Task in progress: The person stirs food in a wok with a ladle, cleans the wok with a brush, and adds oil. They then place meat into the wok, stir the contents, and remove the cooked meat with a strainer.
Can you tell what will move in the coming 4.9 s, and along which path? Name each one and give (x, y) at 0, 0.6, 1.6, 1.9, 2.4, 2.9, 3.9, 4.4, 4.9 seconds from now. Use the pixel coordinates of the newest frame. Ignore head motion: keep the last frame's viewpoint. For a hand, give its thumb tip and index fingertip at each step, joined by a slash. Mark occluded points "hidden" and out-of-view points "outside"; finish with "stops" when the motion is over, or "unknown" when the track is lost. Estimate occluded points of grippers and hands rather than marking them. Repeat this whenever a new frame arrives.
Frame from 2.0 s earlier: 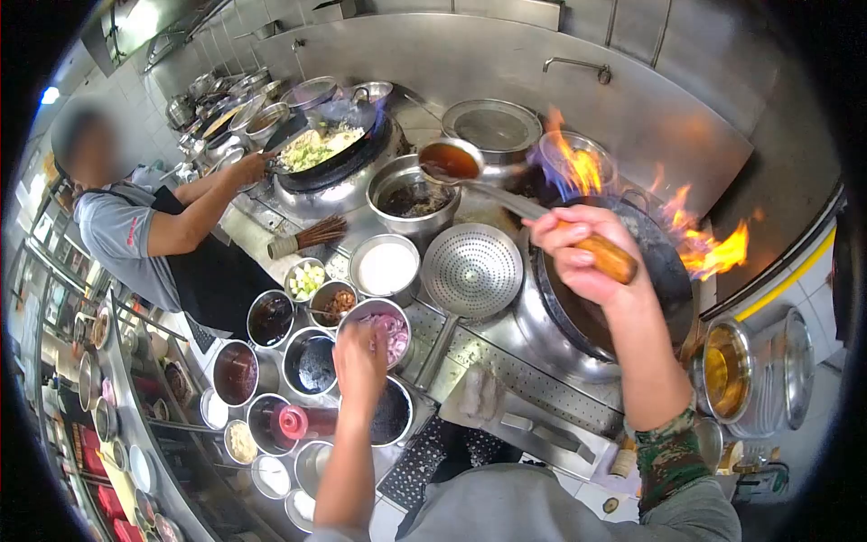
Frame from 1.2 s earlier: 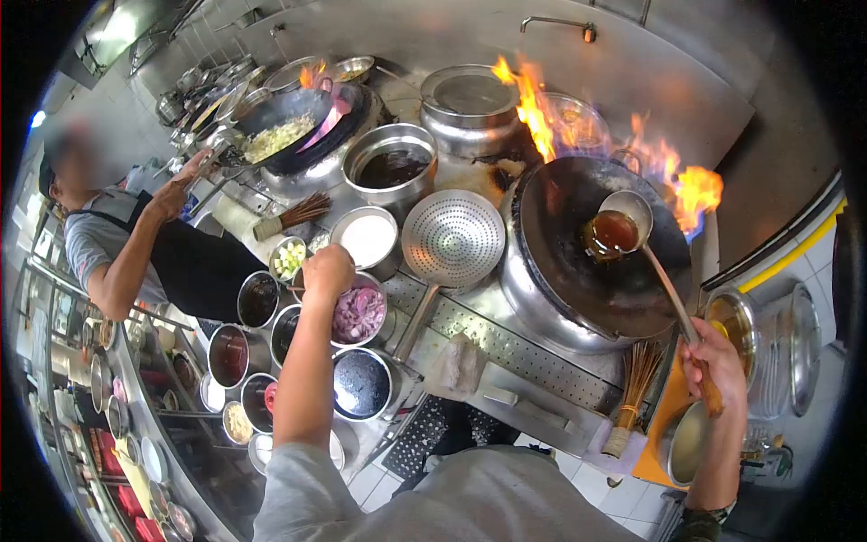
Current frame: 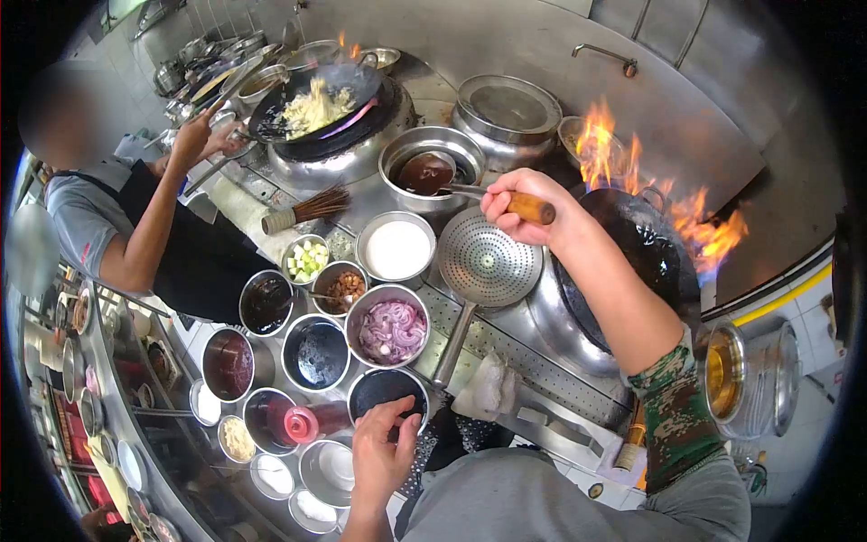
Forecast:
steel ladle with wooden handle: (465, 191) (626, 210) (719, 318) (711, 287) (495, 188) (485, 191) (728, 334) (689, 339) (679, 356)
large black wok: (634, 271) (634, 271) (650, 292) (650, 285) (641, 274) (644, 275) (666, 298) (677, 301) (686, 305)
left hand: (418, 420)/(411, 403) (481, 413)/(476, 396) (654, 381)/(651, 377) (656, 383)/(650, 379) (652, 386)/(651, 384) (663, 396)/(667, 367) (654, 388)/(653, 380) stops
right hand: (491, 191)/(494, 197) (686, 239)/(664, 244) (713, 410)/(720, 378) (729, 374)/(719, 337) (521, 230)/(511, 212) (515, 189)/(520, 191) (734, 373)/(733, 367) (664, 449)/(684, 419) (650, 461)/(671, 434)

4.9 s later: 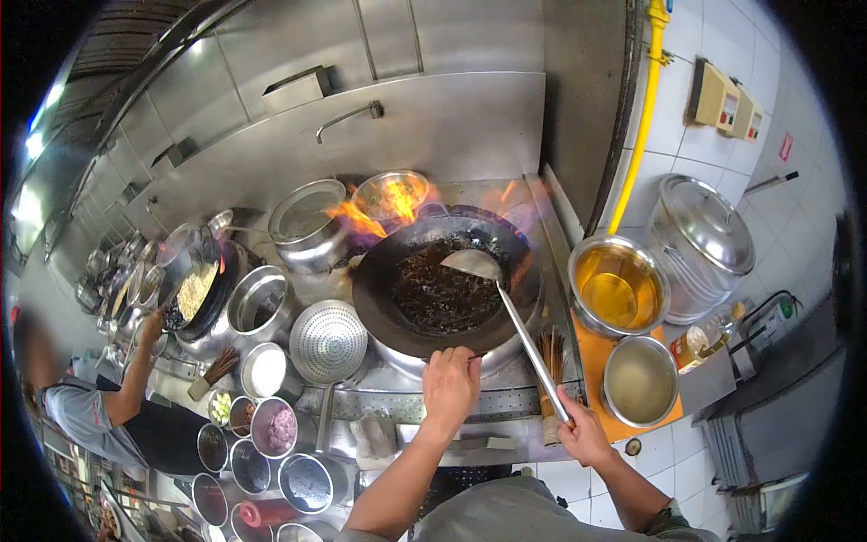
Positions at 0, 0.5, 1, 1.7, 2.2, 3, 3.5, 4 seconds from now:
steel ladle with wooden handle: (516, 318) (571, 282) (614, 280) hidden hidden hidden hidden hidden
left hand: (478, 364)/(471, 361) (477, 360)/(469, 357) (348, 445)/(325, 430) outside unknown
right hand: (565, 426)/(566, 389) (619, 386)/(616, 347) (664, 328)/(652, 303) (372, 491)/(371, 500) (369, 481)/(361, 483) unknown

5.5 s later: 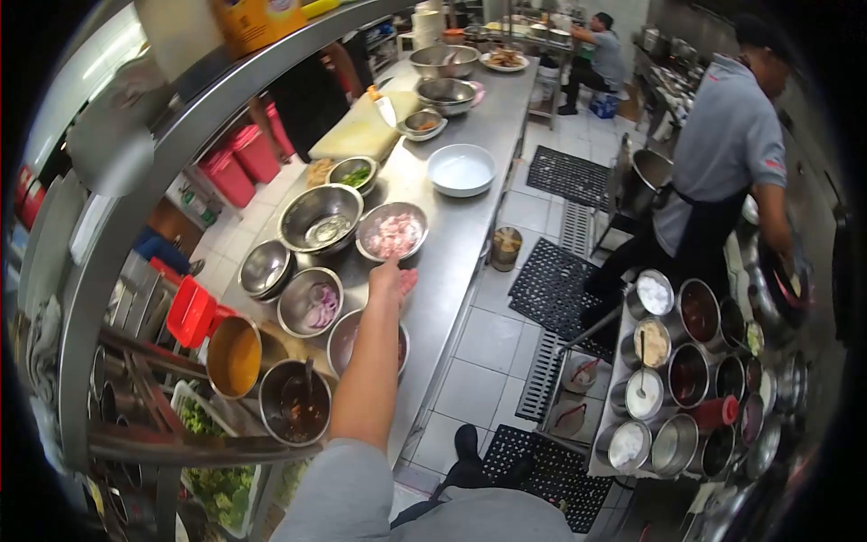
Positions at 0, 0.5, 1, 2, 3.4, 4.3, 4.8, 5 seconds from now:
steel bowl of floured pale meat: hidden hidden hidden (720, 463) (727, 464) (737, 487) (747, 504) (747, 507)

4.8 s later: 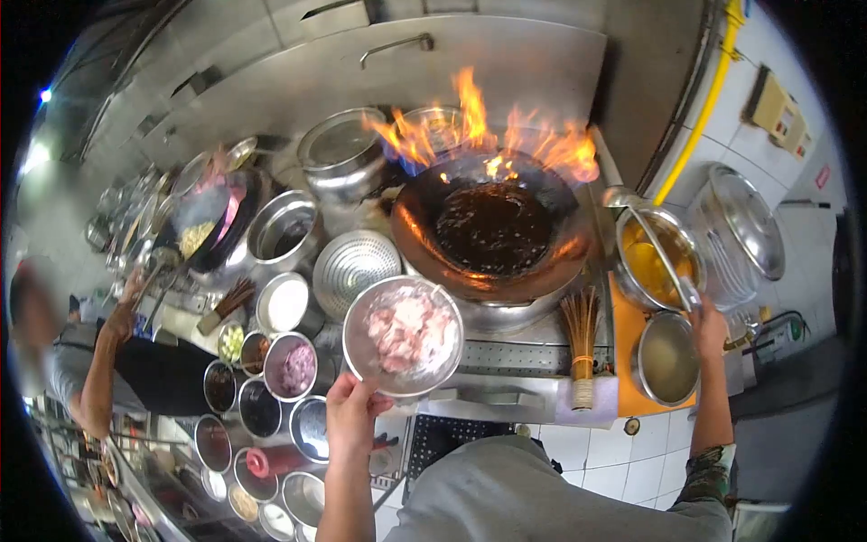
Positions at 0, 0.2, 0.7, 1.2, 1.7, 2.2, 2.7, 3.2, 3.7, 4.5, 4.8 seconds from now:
small metal tongs: (688, 291) (664, 255) (444, 303) (490, 214) (502, 189) (447, 300) (482, 215) (423, 306) (470, 217) (461, 278) (439, 304)
left hand: (370, 379)/(369, 383) (375, 373)/(374, 379) (379, 374)/(378, 386) (379, 374)/(378, 382) (379, 383)/(378, 392) (390, 374)/(388, 382) (385, 382)/(384, 391) (383, 375)/(381, 385) (383, 370)/(382, 378) (387, 373)/(386, 381) (387, 365)/(386, 374)
right hand: (692, 316)/(695, 292) (663, 287)/(670, 271) (472, 311)/(472, 300) (512, 213)/(514, 206) (519, 200)/(524, 191) (468, 300)/(468, 286) (495, 213)/(502, 206) (455, 301)/(454, 286) (496, 224)/(498, 214) (486, 279)/(484, 261) (457, 304)/(455, 291)

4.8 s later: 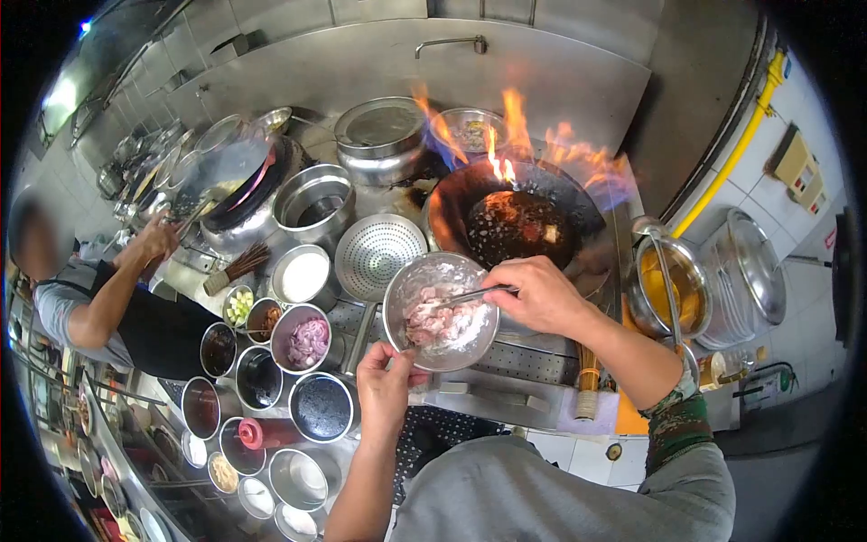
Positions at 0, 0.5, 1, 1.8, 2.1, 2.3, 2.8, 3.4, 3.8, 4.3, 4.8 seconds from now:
steel bowl of floured pale meat: (440, 310) (435, 299) (447, 299) (460, 274) (464, 256) (474, 242) (468, 227) (464, 229) (450, 224) (491, 226) (476, 224)
small metal tongs: (474, 294) (508, 227) (492, 269) (560, 136) (598, 93) (581, 135) (541, 198) (551, 177) (545, 195) (537, 217) (569, 164)
left hand: (410, 348)/(408, 357) (408, 335)/(407, 342) (419, 335)/(419, 344) (429, 308)/(428, 312) (436, 286)/(435, 293) (444, 266)/(441, 272) (439, 247)/(436, 251) (434, 244)/(433, 250) (419, 245)/(416, 251) (460, 252)/(456, 263) (451, 249)/(446, 257)
right hand: (492, 297)/(491, 284) (543, 227)/(542, 226) (520, 275)/(519, 256) (593, 139)/(589, 139) (625, 101)/(621, 102) (604, 139)/(606, 137) (548, 205)/(555, 200) (569, 180)/(571, 175) (556, 216)/(563, 216) (556, 222)/(561, 212) (591, 171)/(593, 168)

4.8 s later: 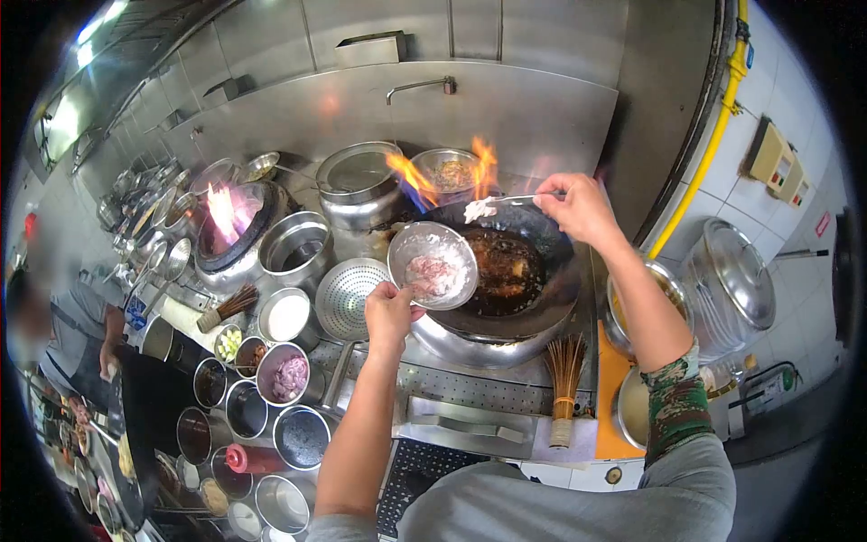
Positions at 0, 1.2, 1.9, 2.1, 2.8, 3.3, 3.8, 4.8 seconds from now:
steel bowl of floured pale meat: (432, 266) (414, 271) (421, 278) (443, 270) (413, 286) (441, 271) (416, 272) (422, 267)
small metal tongs: (516, 201) (483, 208) (451, 255) (453, 259) (521, 223) (483, 260) (533, 257) (467, 265)
left hand: (410, 290)/(405, 298) (391, 295)/(386, 305) (393, 306)/(391, 315) (410, 297)/(406, 305) (385, 315)/(380, 320) (411, 304)/(409, 314) (400, 296)/(393, 310) (404, 294)/(400, 305)
right hand: (538, 205)/(541, 202) (505, 210)/(509, 207) (473, 251)/(477, 240) (476, 255)/(480, 247) (529, 229)/(535, 227) (502, 261)/(507, 250) (546, 255)/(551, 251) (486, 262)/(489, 256)

